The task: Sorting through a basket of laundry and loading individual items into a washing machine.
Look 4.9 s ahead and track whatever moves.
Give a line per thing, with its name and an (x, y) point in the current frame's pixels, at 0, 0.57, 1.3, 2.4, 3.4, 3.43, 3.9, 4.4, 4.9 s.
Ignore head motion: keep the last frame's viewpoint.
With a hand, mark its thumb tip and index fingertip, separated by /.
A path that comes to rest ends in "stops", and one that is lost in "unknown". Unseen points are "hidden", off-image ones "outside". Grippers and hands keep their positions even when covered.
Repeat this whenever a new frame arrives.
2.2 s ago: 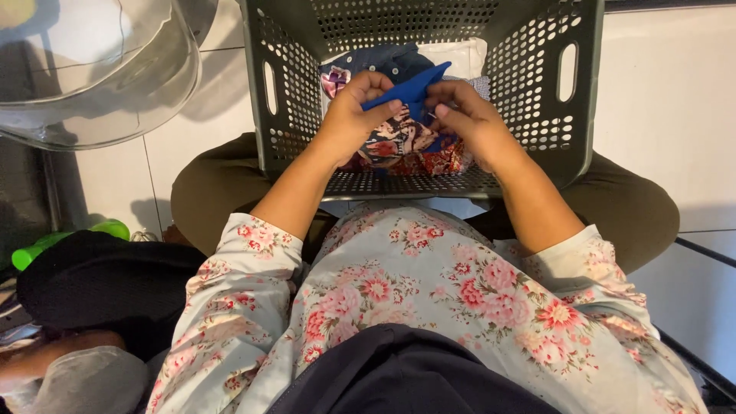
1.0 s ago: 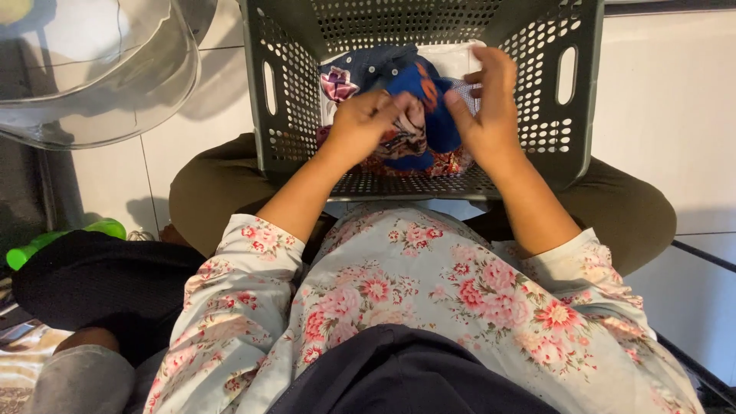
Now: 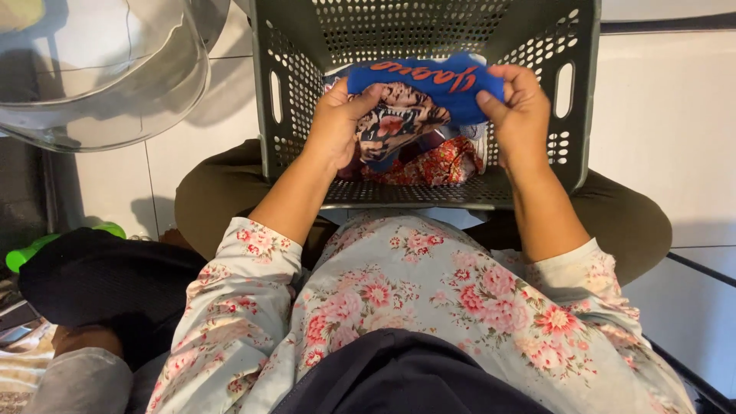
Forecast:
blue jaguar-print shirt: (408, 108) (436, 109) (398, 128) (439, 138) (390, 120) (389, 109) (400, 95) (389, 112) (415, 51)
left hand: (377, 93)/(378, 84) (366, 81)/(375, 81) (387, 99)/(401, 97) (424, 136)/(415, 137) (417, 98)/(393, 75) (412, 92)/(389, 70) (382, 83)/(369, 77) (380, 94)/(360, 99) (395, 33)/(393, 33)
right hand: (483, 100)/(490, 73) (502, 90)/(509, 63) (426, 133)/(428, 94) (447, 112)/(444, 122) (437, 92)/(460, 65) (441, 90)/(461, 72) (463, 85)/(448, 85) (429, 111)/(425, 110) (451, 53)/(437, 51)

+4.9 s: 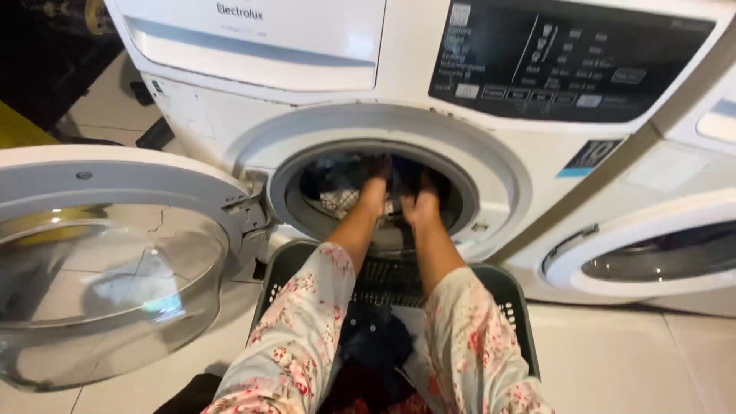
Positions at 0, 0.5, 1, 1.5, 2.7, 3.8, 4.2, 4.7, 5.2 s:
blue jaguar-print shirt: (403, 175) (417, 111) (417, 111) hidden hidden hidden hidden hidden hidden
denim garment with cartoon face and white laces: (374, 336) (375, 278) (376, 255) (422, 265) (401, 273) (438, 268) (421, 267) (405, 255) (411, 264)
left hand: (386, 157)/(384, 156) (383, 282)/(381, 259) (373, 259)/(373, 250) (411, 247)/(414, 206) (392, 241)/(389, 208) (382, 246)/(392, 235) (381, 234)/(395, 230) (367, 217)/(379, 213) (370, 224)/(378, 223)
right hand: (428, 174)/(417, 171) (381, 304)/(386, 284) (408, 249)/(409, 244) (442, 205)/(438, 200) (436, 248)/(437, 234) (493, 232)/(498, 219) (458, 235)/(470, 204) (427, 247)/(440, 232) (450, 231)/(440, 231)

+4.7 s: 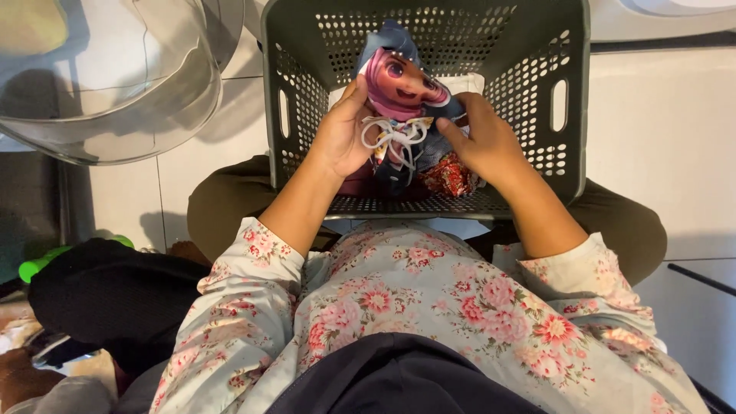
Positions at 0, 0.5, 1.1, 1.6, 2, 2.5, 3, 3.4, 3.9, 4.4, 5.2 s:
denim garment with cartoon face and white laces: (403, 106) (406, 116) (410, 115) (424, 125) (425, 134) (427, 124) (415, 111) (413, 115) (411, 112) (411, 116) (415, 123)
left hand: (361, 83)/(377, 77) (366, 95)/(377, 92) (382, 103)/(384, 77) (383, 101)/(389, 96) (412, 127)/(413, 132) (399, 118)/(406, 127) (390, 111)/(394, 110) (378, 102)/(382, 106) (379, 100)/(387, 105) (379, 101)/(388, 107) (368, 96)/(401, 100)
right hand: (439, 119)/(456, 102) (468, 93)/(455, 96) (455, 98)/(452, 97) (472, 101)/(467, 94) (468, 102)/(469, 104) (467, 104)/(482, 94) (420, 143)/(424, 134) (426, 143)/(429, 138) (409, 144)/(415, 140) (412, 161)/(414, 163) (425, 148)/(424, 144)

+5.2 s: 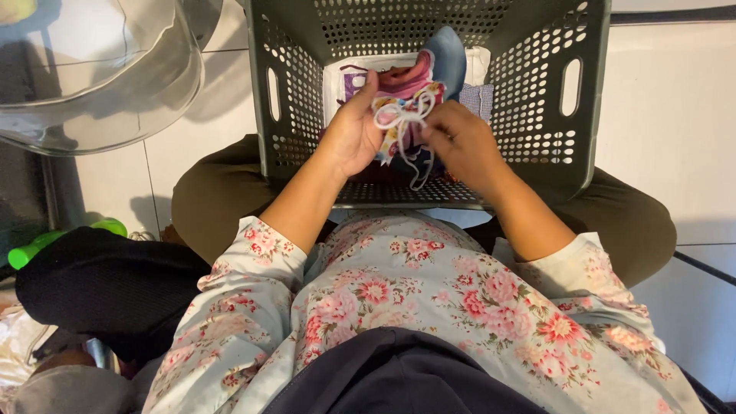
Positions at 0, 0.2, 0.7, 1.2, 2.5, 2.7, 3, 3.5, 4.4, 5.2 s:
denim garment with cartoon face and white laces: (419, 106) (418, 114) (420, 126) (402, 128) (415, 138) (417, 141) (414, 144) (410, 142) stops
left hand: (368, 76)/(404, 81) (421, 116)/(401, 94) (416, 127)/(412, 114) (359, 105)/(366, 116) (412, 111)/(414, 86) (418, 115)/(418, 93) (423, 123)/(432, 107) (414, 99)/(414, 102) (423, 120)/(426, 117) (423, 126)/(417, 116)
right hand: (429, 133)/(428, 129) (443, 115)/(440, 118) (442, 110)/(441, 114) (485, 132)/(483, 120) (437, 100)/(433, 91) (429, 114)/(430, 99) (431, 113)/(435, 96) (418, 121)/(416, 112) (426, 115)/(422, 105) (465, 88)/(469, 76)

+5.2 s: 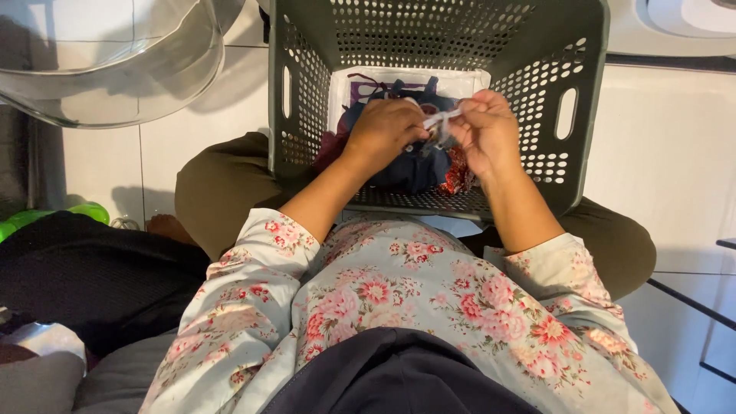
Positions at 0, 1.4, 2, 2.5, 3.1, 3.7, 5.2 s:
denim garment with cartoon face and white laces: (412, 152) (398, 130) (416, 138) (415, 139) (416, 138) (415, 139) (423, 135)
left hand: (430, 138)/(425, 127) (394, 153)/(379, 134) (416, 139)/(426, 102) (409, 139)/(423, 115) (408, 121)/(400, 110) (408, 140)/(404, 118) (419, 130)/(421, 118)
right hand: (471, 105)/(476, 94) (408, 167)/(405, 159) (438, 129)/(440, 116) (453, 106)/(452, 105) (454, 133)/(453, 104) (453, 137)/(453, 120) (465, 129)/(466, 108)

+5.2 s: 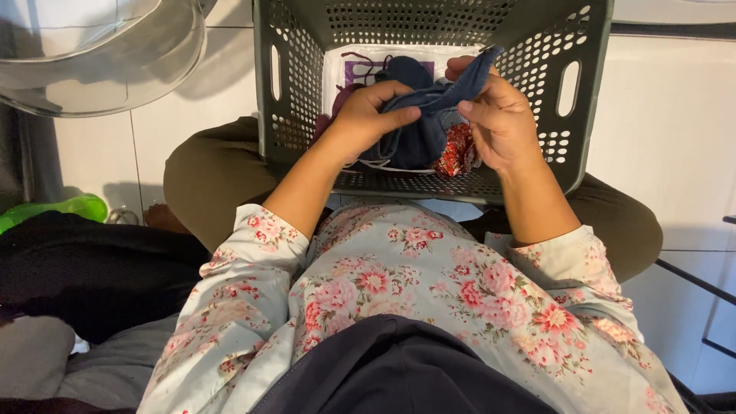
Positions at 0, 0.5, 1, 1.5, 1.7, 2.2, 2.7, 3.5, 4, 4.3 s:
denim garment with cartoon face and white laces: (420, 121) (414, 124) (406, 122) (406, 123) (408, 121) (406, 124) (402, 122) (403, 121) (416, 107) (413, 122)
left hand: (415, 116)/(417, 104) (403, 101)/(407, 91) (393, 97)/(391, 81) (395, 90)/(404, 85) (398, 104)/(401, 88) (392, 92)/(396, 82) (385, 118)/(366, 70) (375, 71)/(367, 61) (333, 85)/(343, 29) (378, 122)/(359, 105)
right hand: (463, 114)/(464, 91) (465, 103)/(467, 90) (452, 111)/(447, 100) (451, 110)/(446, 102) (461, 99)/(457, 92) (454, 108)/(452, 96) (459, 126)/(454, 116) (465, 108)/(461, 105) (585, 58)/(586, 52) (529, 79)/(534, 72)

